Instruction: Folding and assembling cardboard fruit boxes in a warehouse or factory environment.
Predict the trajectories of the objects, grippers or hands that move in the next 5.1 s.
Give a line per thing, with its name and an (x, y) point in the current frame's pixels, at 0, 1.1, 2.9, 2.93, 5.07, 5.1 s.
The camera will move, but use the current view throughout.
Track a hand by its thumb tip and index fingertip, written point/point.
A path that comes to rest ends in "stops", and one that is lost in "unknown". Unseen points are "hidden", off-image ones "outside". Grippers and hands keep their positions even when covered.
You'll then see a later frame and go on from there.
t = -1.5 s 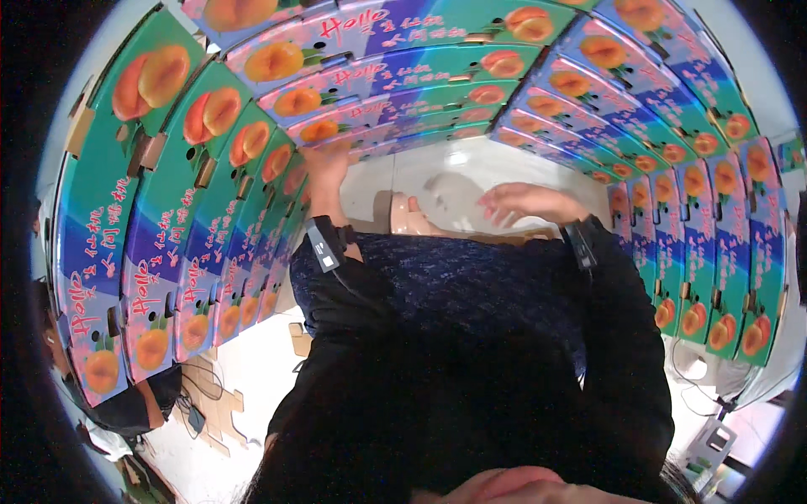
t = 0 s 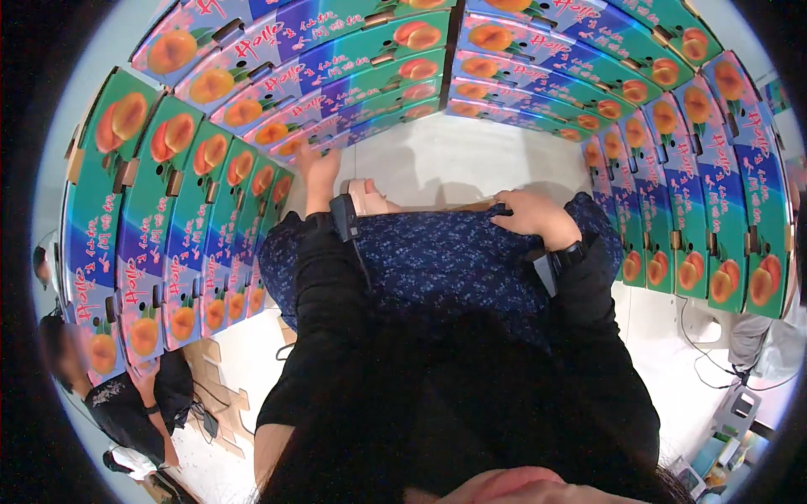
colorful peach-print cardboard box: hidden (246, 372) (244, 375) (245, 375) (113, 323) (97, 313)
left hand: (340, 142)/(307, 131) (346, 147)/(313, 135) (244, 332)/(244, 357) (242, 332)/(243, 357) (188, 352)/(154, 356) (180, 342)/(147, 351)
right hand: (495, 220)/(499, 204) (494, 218)/(496, 203) (499, 227)/(496, 205) (500, 227)/(496, 205) (387, 333)/(372, 202) (373, 343)/(355, 197)

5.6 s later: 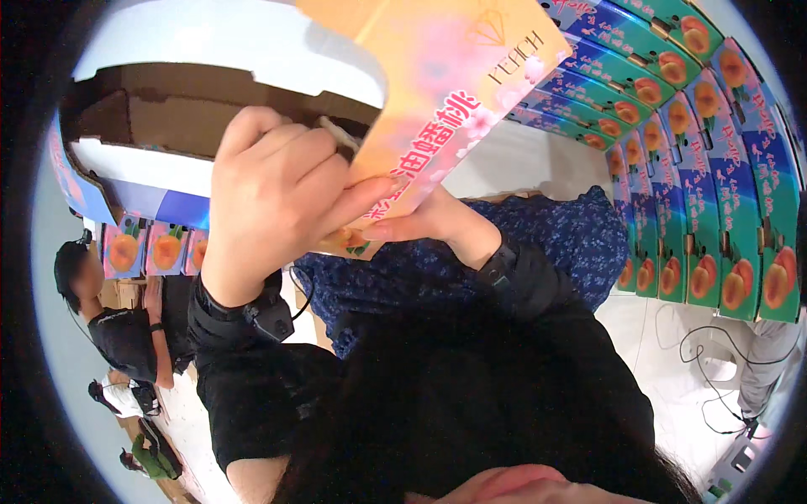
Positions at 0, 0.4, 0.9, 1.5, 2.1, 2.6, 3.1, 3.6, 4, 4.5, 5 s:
colorful peach-print cardboard box: (284, 113) (298, 89) (315, 134) (388, 156) (467, 183) (513, 162) hidden hidden (781, 193) (784, 203) (784, 201)
left hand: (368, 186)/(327, 185) (358, 138)/(353, 109) (152, 250)/(125, 231) (193, 291)/(207, 242) (265, 239)/(287, 200) (291, 209)/(320, 175) (361, 177)/(383, 159) (379, 185)/(388, 177) stops
right hand: (365, 239)/(349, 174) (420, 173)/(394, 134) (489, 140)/(451, 125) (611, 115)/(559, 104) (652, 280)/(641, 252) (708, 291)/(692, 251) unknown

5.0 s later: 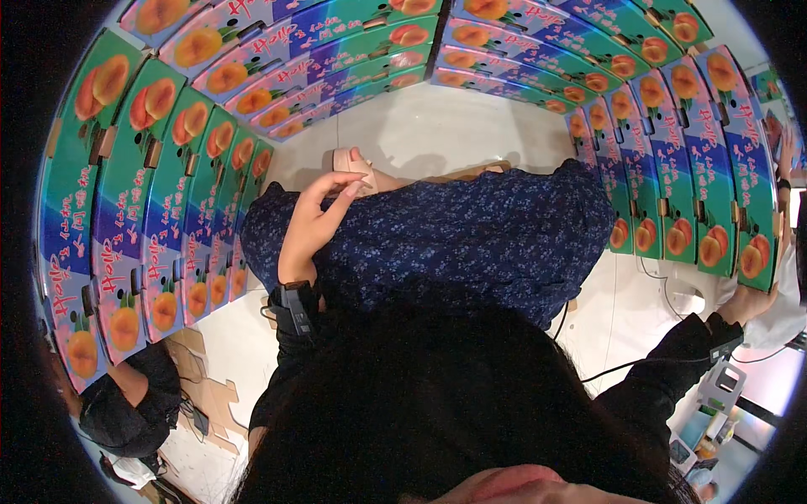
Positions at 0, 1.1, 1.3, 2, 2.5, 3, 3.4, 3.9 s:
colorful peach-print cardboard box: (750, 170) (731, 163) stops
left hand: (354, 188)/(359, 178) (352, 102)/(351, 107) (360, 106)/(357, 109) (385, 123)/(382, 123) (386, 123)/(382, 122) (386, 126)/(383, 125) (376, 122)/(373, 120) (378, 122)/(374, 121)
right hand: (775, 271)/(768, 244) (480, 129)/(474, 110) (475, 162)/(467, 146) (484, 161)/(462, 151) (482, 161)/(460, 151) stops

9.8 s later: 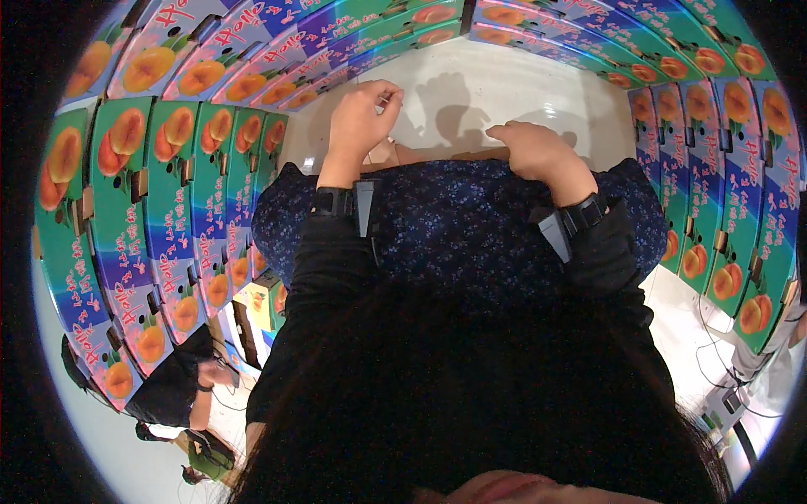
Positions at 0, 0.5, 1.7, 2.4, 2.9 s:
colorful peach-print cardboard box: (250, 328) (250, 328) (259, 332) (277, 336) (312, 366)
left hand: (399, 96)/(396, 94) (398, 108)/(400, 102) (256, 284)/(241, 297) (248, 326)/(256, 319) (282, 374)/(301, 371)
right hand: (517, 152)/(497, 136) (511, 147)/(489, 129) (517, 149)/(494, 134) (512, 148)/(493, 131) (499, 152)/(482, 138)

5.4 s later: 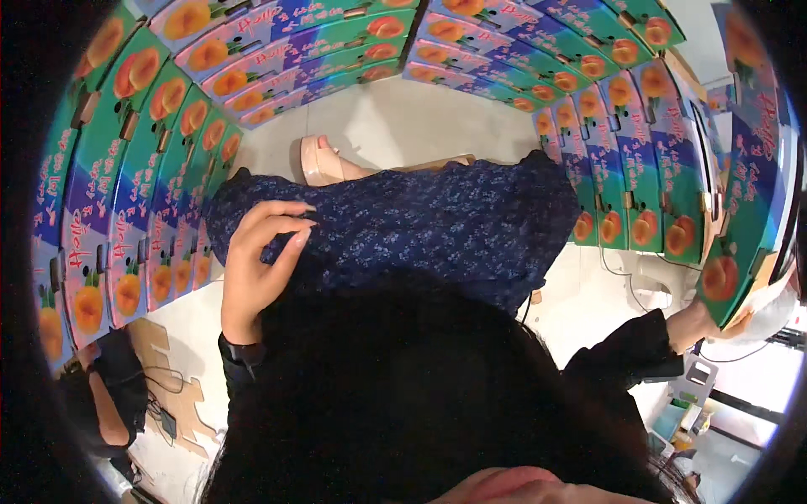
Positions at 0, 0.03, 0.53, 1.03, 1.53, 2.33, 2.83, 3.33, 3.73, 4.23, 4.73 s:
colorful peach-print cardboard box: (754, 176) (757, 178) (716, 163) (717, 159) (718, 160) hidden hidden hidden hidden hidden hidden
left hand: (303, 234)/(306, 224) (300, 234)/(304, 224) (316, 235)/(320, 227) (323, 235)/(326, 228) (333, 233)/(335, 228) (301, 227)/(304, 223) (199, 204)/(193, 193) unknown
right hand: (748, 314)/(749, 277) (751, 314)/(749, 274) (748, 272)/(745, 258) (739, 245)/(738, 261) (741, 248)/(738, 260) (415, 144)/(411, 105) (398, 193)/(401, 176) (396, 195)/(401, 180) (399, 193)/(402, 178) (397, 196)/(403, 181) (396, 199)/(397, 181)

